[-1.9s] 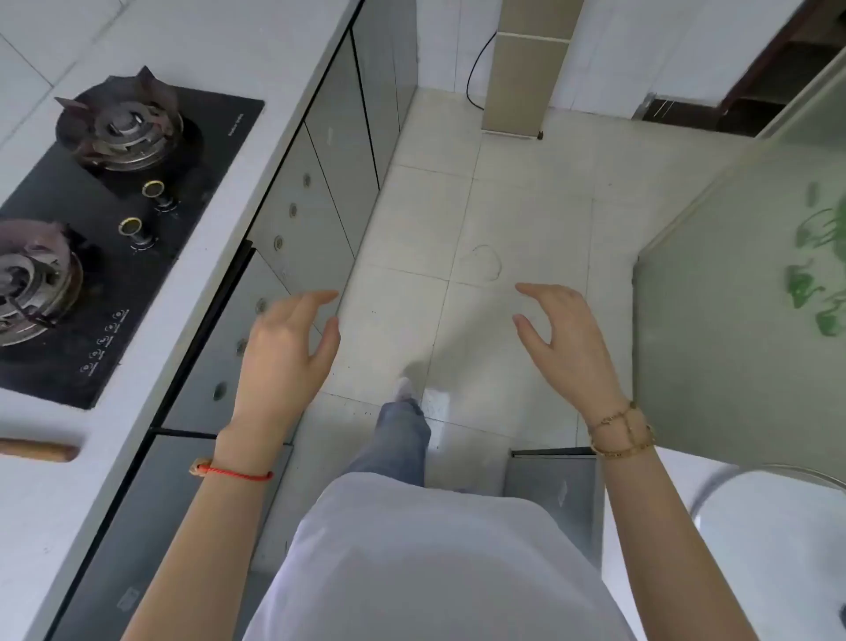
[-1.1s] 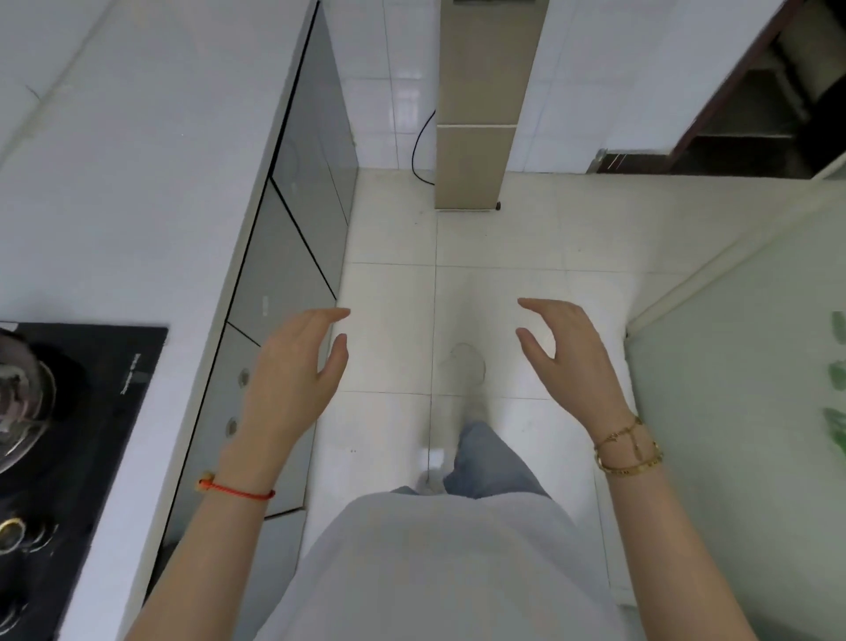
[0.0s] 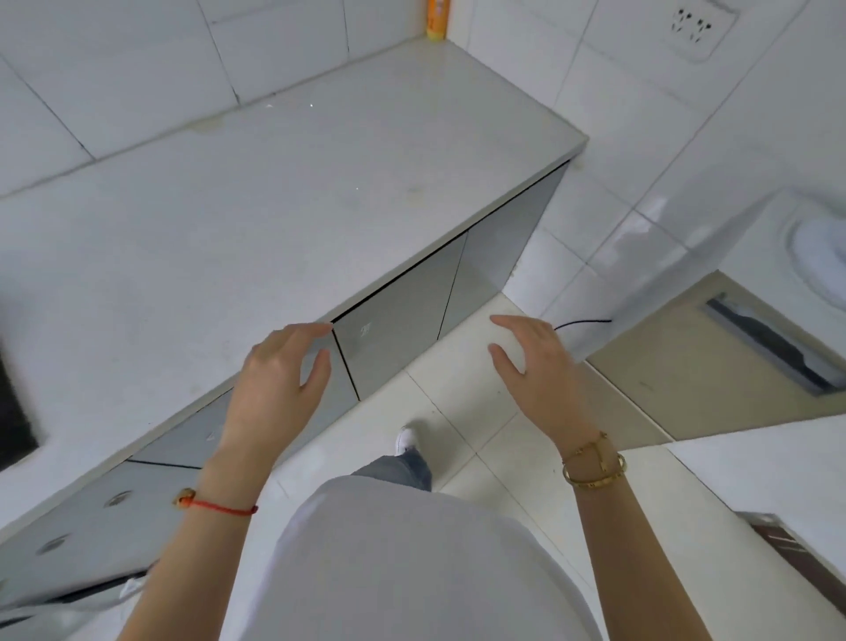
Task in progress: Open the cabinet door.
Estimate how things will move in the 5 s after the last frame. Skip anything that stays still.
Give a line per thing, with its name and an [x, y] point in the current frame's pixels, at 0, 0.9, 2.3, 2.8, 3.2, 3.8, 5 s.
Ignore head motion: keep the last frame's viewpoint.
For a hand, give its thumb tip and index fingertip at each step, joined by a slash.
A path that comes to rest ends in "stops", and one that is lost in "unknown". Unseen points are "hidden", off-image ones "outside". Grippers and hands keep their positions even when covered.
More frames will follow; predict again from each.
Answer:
grey cabinet door with black frame, left-hinged: [271, 416] [271, 416] [271, 416] [271, 416] [271, 416] [278, 401] [294, 459]
left hand: [319, 356]/[326, 332] [365, 323]/[354, 307] [393, 436]/[379, 422] [339, 393]/[327, 383] [324, 357]/[304, 348] [305, 350]/[300, 338] [366, 460]/[340, 476]
right hand: [493, 347]/[493, 321] [467, 231]/[449, 218] [456, 338]/[440, 327] [382, 341]/[372, 329] [363, 344]/[353, 330] [357, 337]/[347, 323] [372, 474]/[353, 462]

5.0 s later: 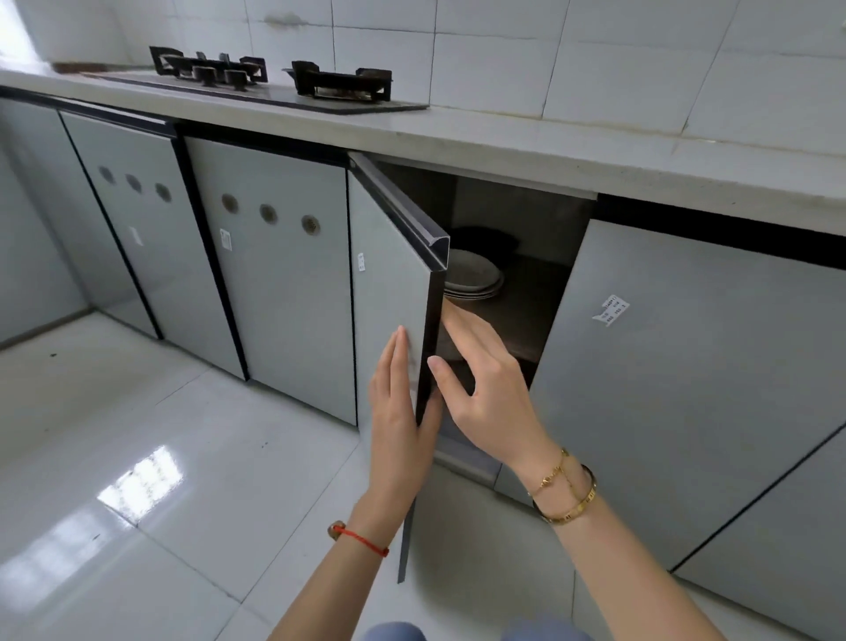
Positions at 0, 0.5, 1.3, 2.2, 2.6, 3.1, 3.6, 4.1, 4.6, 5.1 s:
grey cabinet door with black frame, left-hinged: [390, 350] [317, 356] [285, 329] [277, 341] stops
grey cabinet door with black frame, right-hinged: [681, 397] [681, 397] [681, 397] [681, 397] [681, 397] [681, 397] [681, 397] [683, 398] [683, 418] [698, 458]
left hand: [440, 387]/[403, 331] [268, 389]/[258, 351] [155, 350]/[164, 326] [156, 351]/[114, 313] [283, 331]/[264, 297] [508, 302]/[501, 267] [588, 284]/[566, 249] [584, 298]/[573, 265] [586, 332]/[584, 303] [624, 390]/[626, 380]
right hand: [430, 353]/[438, 298] [251, 369]/[252, 292] [148, 325]/[128, 258] [182, 326]/[178, 269] [335, 308]/[334, 263] [559, 274]/[571, 236] [595, 260]/[612, 216] [599, 268]/[621, 220] [613, 296]/[647, 243] [702, 362]/[765, 307]

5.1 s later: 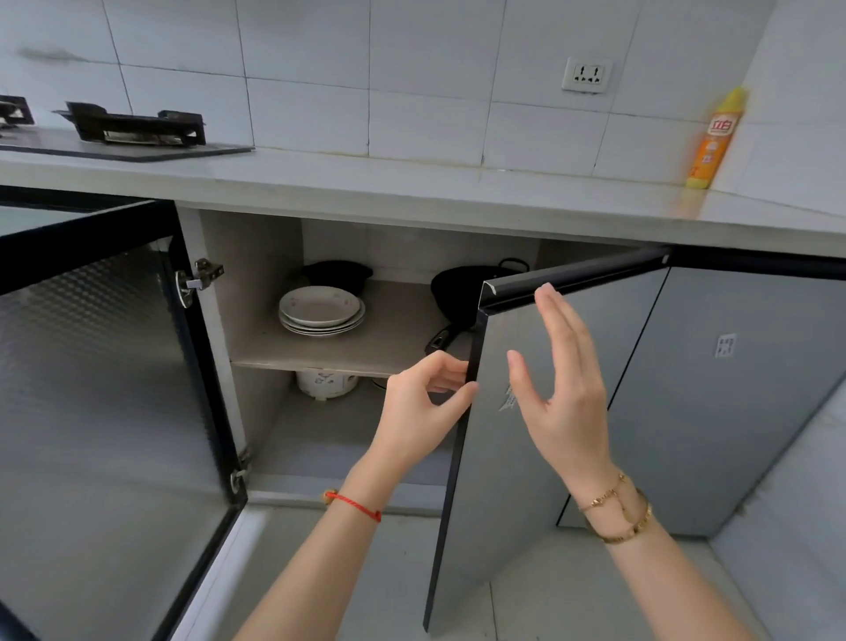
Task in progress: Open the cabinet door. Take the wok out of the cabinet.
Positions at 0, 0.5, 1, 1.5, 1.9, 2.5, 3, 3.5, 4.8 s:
grey cabinet door with black frame, right-hinged: [542, 423] [592, 450] [670, 462] [745, 481] [753, 482] [729, 426] stops
black wok with long handle: [469, 291] [469, 291] [469, 291] [469, 291] [469, 291] [469, 291] [469, 291] [469, 291] [514, 283]
left hand: [472, 385]/[472, 375] [569, 451]/[569, 422] [686, 504]/[680, 474] outside outside outside/[840, 460] [566, 441]/[567, 405] [430, 377]/[429, 352] [464, 352]/[467, 338]
right hand: [517, 348]/[545, 297] [588, 389]/[632, 328] [711, 443]/[778, 373] outside outside outside [704, 439]/[714, 383] [519, 380]/[523, 349] [484, 338]/[493, 353]

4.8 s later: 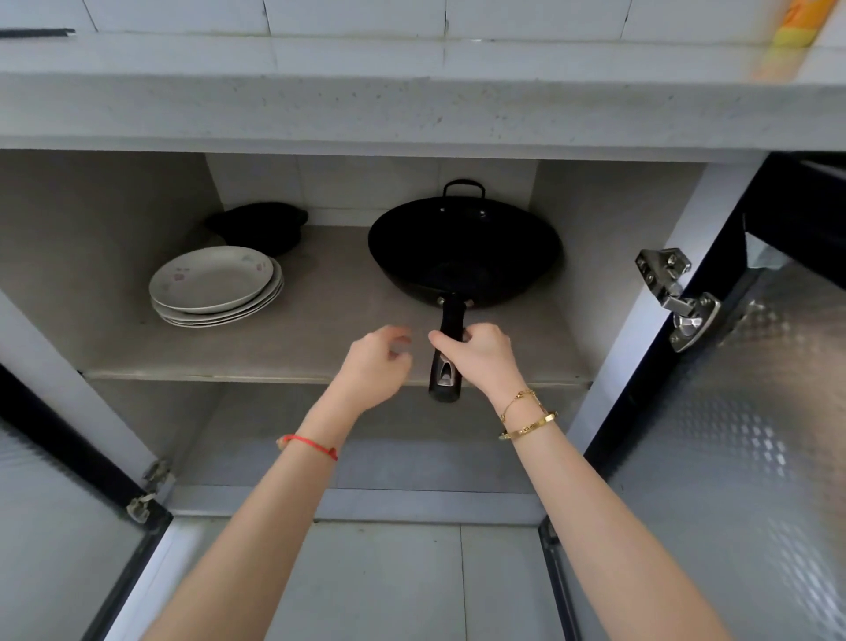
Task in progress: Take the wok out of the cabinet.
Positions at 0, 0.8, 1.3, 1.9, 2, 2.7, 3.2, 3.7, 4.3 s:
black wok with long handle: [464, 248] [450, 299] [448, 344] [445, 350] [444, 355] hidden hidden hidden hidden
left hand: [401, 355]/[410, 329] [466, 405]/[468, 416] [467, 487]/[467, 493] [485, 534]/[486, 505] [493, 569]/[493, 535] unknown
right hand: [433, 331]/[448, 354] [445, 449]/[466, 471] [438, 532]/[450, 531] [470, 594]/[468, 588] outside/[472, 636] unknown

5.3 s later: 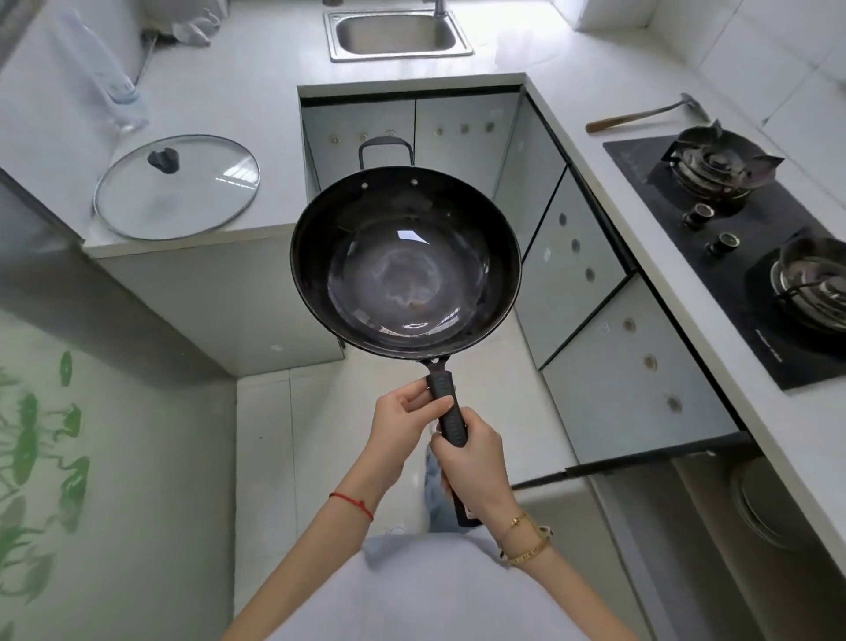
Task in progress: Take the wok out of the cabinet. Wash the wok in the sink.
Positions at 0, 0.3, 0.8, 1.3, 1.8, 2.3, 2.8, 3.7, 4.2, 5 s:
black wok with long handle: [406, 262] [423, 168] [432, 72] [405, 2] outside outside outside stops
left hand: [449, 403]/[448, 382] [466, 281]/[462, 268] [466, 168]/[463, 157] [430, 82]/[429, 80] [422, 41]/[421, 42] stops
right hand: [443, 438]/[446, 439] [462, 307]/[464, 306] [462, 186]/[464, 178] [427, 87]/[427, 86] [416, 43]/[417, 45] [417, 35]/[419, 39] [410, 37]/[412, 40] outside outside outside

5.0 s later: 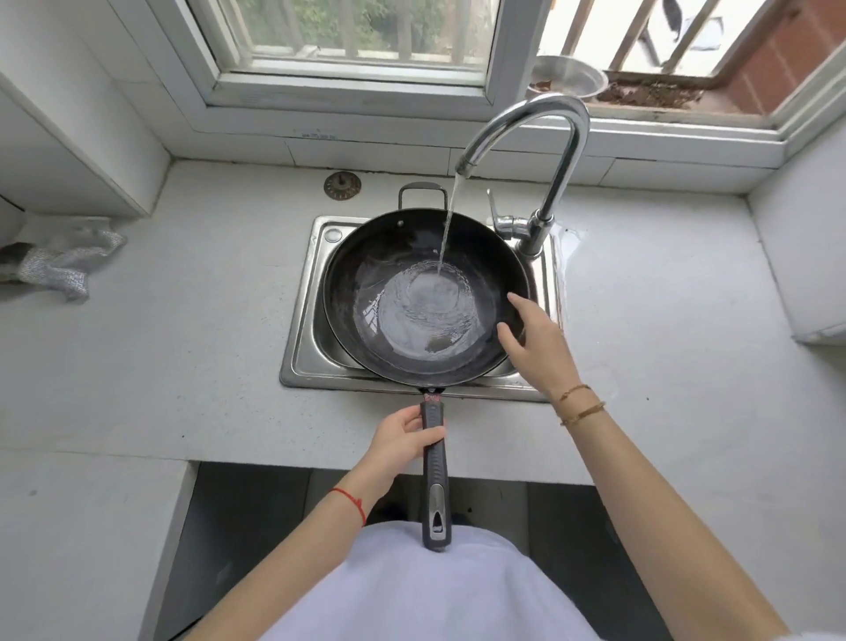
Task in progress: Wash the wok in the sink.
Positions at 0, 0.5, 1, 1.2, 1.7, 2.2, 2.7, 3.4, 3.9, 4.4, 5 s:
black wok with long handle: [426, 299] [422, 301] [420, 305] [421, 303] [410, 276] [420, 299] [405, 278] [421, 279] [382, 275] [363, 263] [366, 273]
left hand: [444, 431]/[436, 410] [435, 426]/[436, 417] [445, 429]/[448, 425] [446, 433]/[452, 427] [457, 434]/[456, 419] [448, 434]/[455, 420] [448, 426]/[449, 408] [450, 423]/[455, 408] [434, 423]/[431, 415] [414, 408]/[403, 388] [399, 398]/[414, 395]
right hand: [501, 326]/[511, 296] [413, 460]/[418, 454] [419, 445]/[418, 453] [426, 453]/[423, 455] [436, 463]/[440, 478] [429, 457]/[432, 466] [429, 454]/[430, 465] [431, 446]/[432, 456] [407, 453]/[411, 468] [388, 444]/[392, 456] [386, 444]/[388, 452]

